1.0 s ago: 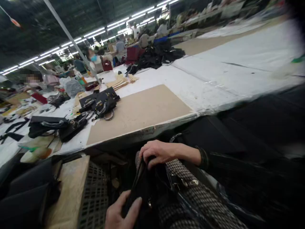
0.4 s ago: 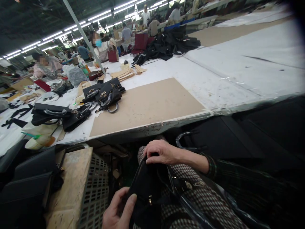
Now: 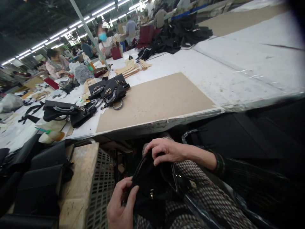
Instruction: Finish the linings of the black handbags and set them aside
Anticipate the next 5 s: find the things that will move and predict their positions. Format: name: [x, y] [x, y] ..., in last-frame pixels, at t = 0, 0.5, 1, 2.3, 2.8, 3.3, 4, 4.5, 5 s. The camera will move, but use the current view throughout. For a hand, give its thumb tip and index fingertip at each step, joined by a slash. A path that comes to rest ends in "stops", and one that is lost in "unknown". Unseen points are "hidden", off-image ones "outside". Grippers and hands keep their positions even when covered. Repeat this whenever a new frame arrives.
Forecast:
black handbag with gold clasp: [153, 189] [160, 185] [161, 189] [157, 189] [156, 187] [154, 187] [156, 194] [155, 193] [159, 186]
left hand: [136, 187]/[132, 183] [145, 183]/[142, 189] [149, 185]/[144, 192] [144, 188]/[140, 183] [142, 181]/[140, 189] [141, 180]/[138, 187] [142, 170]/[139, 182] [137, 192]/[131, 209] [149, 162]/[147, 167]
right hand: [155, 166]/[157, 163] [158, 167]/[162, 163] [155, 173]/[156, 168] [145, 161]/[148, 159] [148, 159]/[148, 156] [148, 157]/[148, 156] [149, 161]/[149, 159] [148, 161]/[149, 159] [151, 160]/[150, 153]

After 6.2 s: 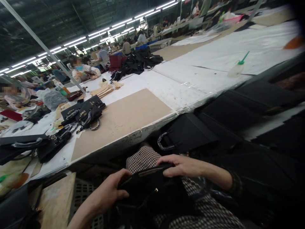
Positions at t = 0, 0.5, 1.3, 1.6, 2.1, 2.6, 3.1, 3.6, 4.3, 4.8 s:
black handbag with gold clasp: [152, 196] [156, 191] [157, 192] [158, 192] [159, 194] [158, 195] [158, 192] [158, 192] [163, 189] [164, 180]
left hand: [125, 196]/[132, 183] [136, 179]/[132, 181] [137, 173]/[132, 178] [137, 178]/[131, 183] [137, 183]/[131, 187] [136, 179]/[131, 185] [137, 175]/[131, 181] [138, 173]/[131, 177] [140, 166]/[134, 163] [143, 168]/[142, 165]
right hand: [168, 175]/[158, 169] [165, 175]/[159, 168] [160, 171]/[160, 170] [163, 176]/[160, 164] [163, 175]/[163, 173] [163, 174]/[167, 174] [162, 169]/[164, 163] [160, 172]/[156, 170] [149, 170]/[155, 171] [150, 165]/[145, 163]

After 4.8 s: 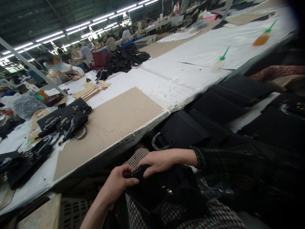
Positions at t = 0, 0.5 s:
right hand: [146, 178]/[141, 174] [143, 178]/[143, 180]

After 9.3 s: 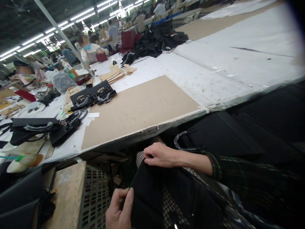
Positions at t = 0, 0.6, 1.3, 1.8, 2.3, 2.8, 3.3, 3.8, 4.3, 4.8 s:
black handbag with gold clasp: [167, 197] [159, 188] [155, 190] [169, 197] [201, 186] [203, 210] [192, 203] [199, 199] [196, 201] [195, 205]
left hand: [133, 189]/[130, 198] [139, 171]/[138, 182] [144, 165]/[148, 164] [154, 167]/[152, 174] unknown
right hand: [149, 161]/[151, 162] [149, 159]/[150, 161] [149, 157]/[155, 158] [154, 163]/[151, 155] outside/[213, 195] [246, 212]/[217, 189] [231, 203]/[207, 184] [218, 185]/[204, 167] [202, 183]/[202, 175] [201, 187]/[197, 177]

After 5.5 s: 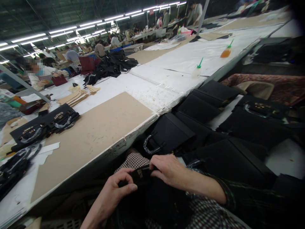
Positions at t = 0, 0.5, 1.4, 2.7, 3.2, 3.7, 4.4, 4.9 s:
black handbag with gold clasp: [152, 201] [155, 202] [157, 194] [159, 194] [158, 194] [159, 194] [158, 196] [156, 203]
left hand: [136, 185]/[131, 189] [137, 182]/[133, 188] [134, 173]/[129, 181] [136, 172]/[128, 180] [136, 174]/[127, 182] [136, 175]/[128, 182] [137, 176]/[130, 182] [124, 189]/[119, 192]
right hand: [153, 174]/[153, 170] [156, 182]/[158, 180] [159, 168]/[157, 169] [158, 165]/[161, 170] [162, 167]/[156, 168] [153, 179]/[152, 178] [159, 178]/[148, 175] [142, 184]/[138, 185]

